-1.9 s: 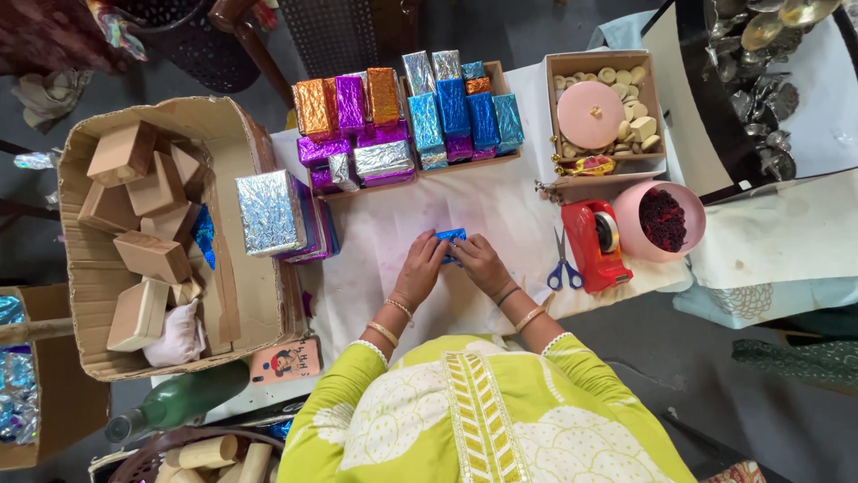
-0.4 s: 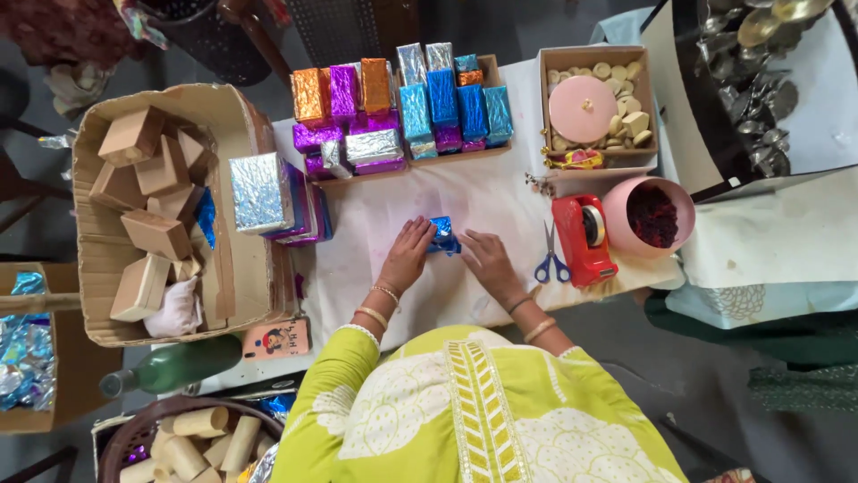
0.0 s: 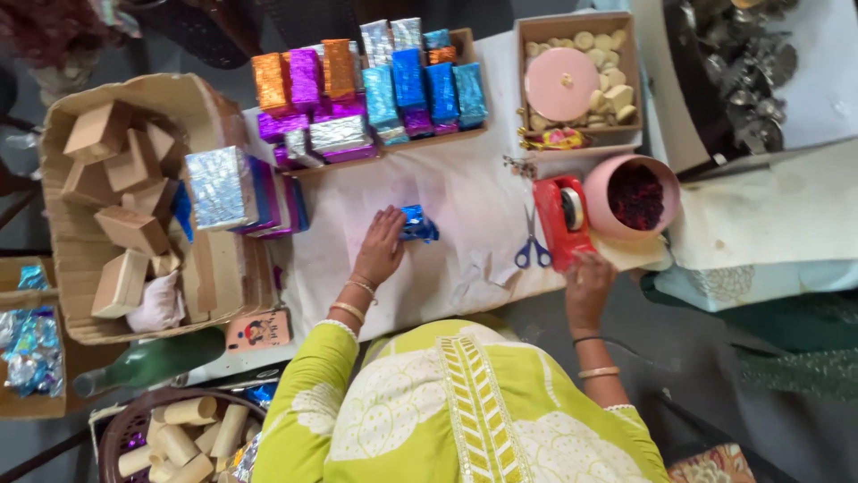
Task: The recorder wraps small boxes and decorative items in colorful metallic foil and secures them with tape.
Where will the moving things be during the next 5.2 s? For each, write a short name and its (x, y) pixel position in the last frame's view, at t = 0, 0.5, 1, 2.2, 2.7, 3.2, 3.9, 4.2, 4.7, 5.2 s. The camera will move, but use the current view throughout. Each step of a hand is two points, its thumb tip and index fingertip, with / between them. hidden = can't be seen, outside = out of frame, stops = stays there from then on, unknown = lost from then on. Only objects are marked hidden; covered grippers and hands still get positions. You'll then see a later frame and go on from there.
left hand: (399, 241)/(403, 214) (398, 239)/(402, 212) (395, 240)/(404, 214) (392, 250)/(403, 218) (393, 252)/(401, 221) (393, 252)/(399, 223) (393, 251)/(398, 222) (394, 253)/(398, 221) (418, 241)/(409, 202) (406, 221)/(393, 201)
right hand: (570, 263)/(573, 253) (591, 247)/(594, 240) (585, 245)/(588, 242) (547, 277)/(550, 277) (410, 226)/(415, 224) (409, 223)/(413, 221) (412, 228)/(422, 214) (424, 232)/(420, 211) (454, 256)/(462, 234) (445, 267)/(456, 239)

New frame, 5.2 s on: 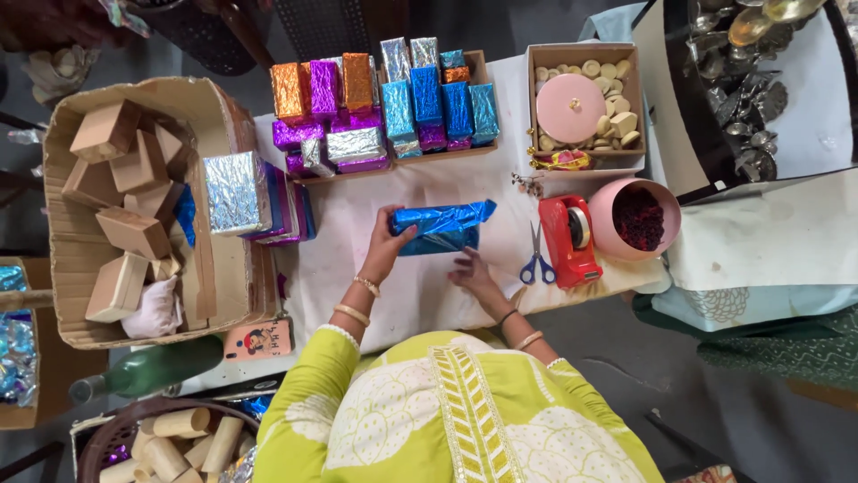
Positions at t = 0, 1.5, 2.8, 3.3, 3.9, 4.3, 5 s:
left hand: (416, 228)/(404, 208) (426, 257)/(423, 217) (433, 240)/(422, 220) (431, 238)/(421, 218) (424, 231)/(427, 222) (424, 242)/(430, 217) (399, 230)/(390, 221)
right hand: (450, 276)/(461, 249) (442, 234)/(446, 224) (430, 245)/(453, 208) stops

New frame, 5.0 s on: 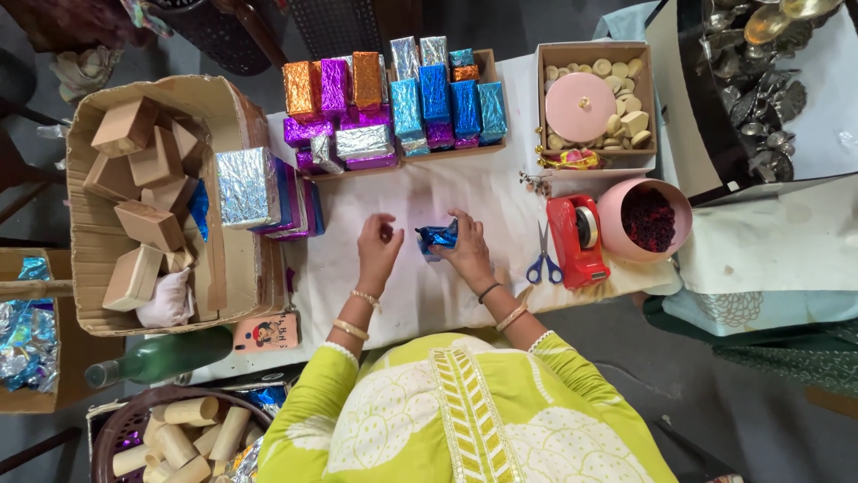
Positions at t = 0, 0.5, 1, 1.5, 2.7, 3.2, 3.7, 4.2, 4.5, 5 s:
left hand: (401, 230)/(393, 221) (427, 247)/(422, 242) (427, 258)/(433, 240) (430, 252)/(425, 226) (415, 244)/(418, 237) (424, 243)/(421, 231) (421, 244)/(413, 244) (427, 255)/(431, 243) (422, 261)/(430, 245) (429, 258)/(433, 242)
right hand: (432, 251)/(451, 212) (434, 250)/(453, 212) (439, 249)/(456, 210) (439, 247)/(453, 210) (432, 248)/(445, 212) (432, 247)/(446, 213) (432, 249)/(446, 215) (438, 246)/(446, 213) (443, 246)/(454, 208) (451, 235)/(456, 225)

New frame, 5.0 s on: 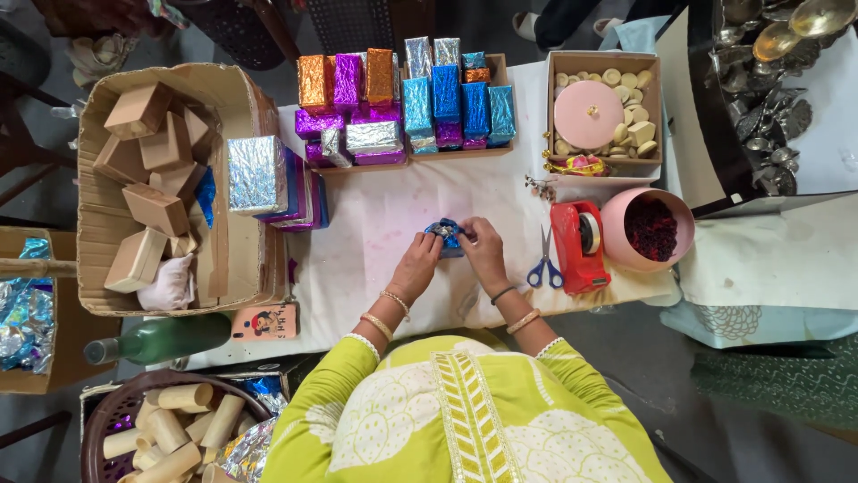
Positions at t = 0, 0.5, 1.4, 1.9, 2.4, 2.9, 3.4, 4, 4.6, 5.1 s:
left hand: (435, 257)/(439, 241) (429, 256)/(441, 237) (434, 259)/(440, 243) (435, 260)/(441, 244) (422, 232)/(424, 220) (429, 228)/(428, 223) (433, 232)/(436, 216) (435, 239)/(435, 233) (434, 252)/(438, 241) (439, 259)/(445, 247)
right hand: (457, 234)/(463, 225) (456, 234)/(455, 223) (457, 229)/(458, 214) (448, 235)/(455, 215) (452, 227)/(448, 211) (448, 229)/(445, 214) (449, 229)/(445, 220) (452, 238)/(450, 225) (450, 244)/(452, 240) (455, 255)/(453, 244)

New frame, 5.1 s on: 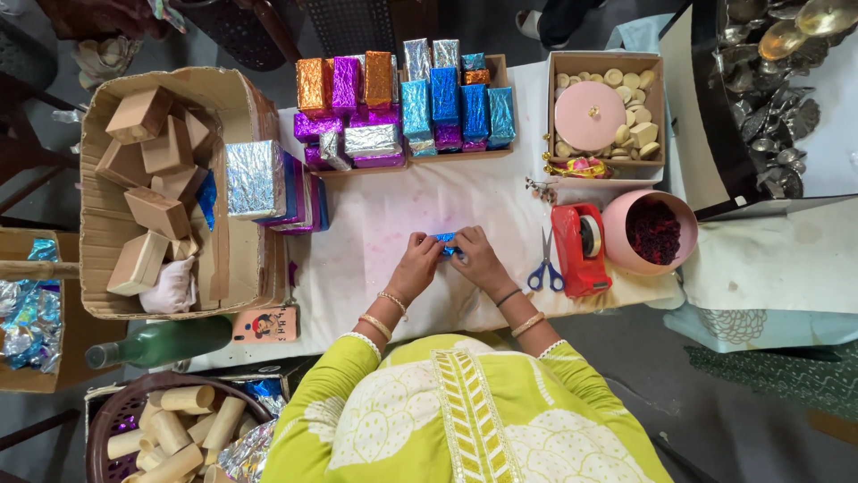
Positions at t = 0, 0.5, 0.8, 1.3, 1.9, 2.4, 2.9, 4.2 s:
right hand: (455, 254)/(452, 243) (455, 246)/(449, 231) (455, 240)/(451, 233) (452, 245)/(453, 239) (455, 249)/(451, 242) (463, 261)/(450, 243) (463, 257)/(448, 240) (593, 265)/(596, 265)

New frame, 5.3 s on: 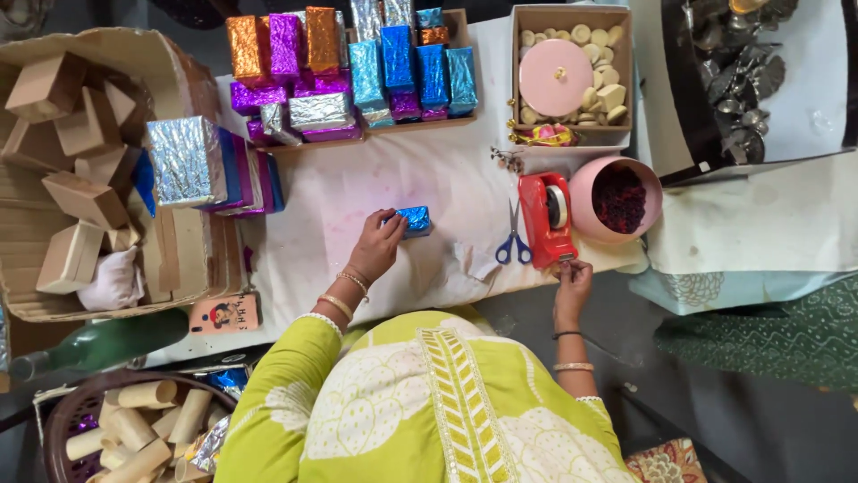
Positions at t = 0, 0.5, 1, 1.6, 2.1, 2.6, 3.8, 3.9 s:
blue foil-wrapped box: (410, 221) (410, 223) (403, 221) (408, 220) (412, 222) (411, 222) (340, 252) (319, 251)
left hand: (395, 237)/(405, 219) (396, 238)/(404, 221) (393, 240)/(402, 221) (393, 241)/(403, 223) (393, 241)/(403, 223) (398, 239)/(398, 218) (326, 283)/(312, 240) (305, 286)/(291, 239)
right hand: (567, 261)/(571, 261) (510, 280)/(514, 276) (410, 221)/(416, 219) (411, 222)/(418, 209) (421, 227)/(425, 211) (426, 236)/(427, 205) (452, 257)/(453, 241) (453, 257)/(454, 243)

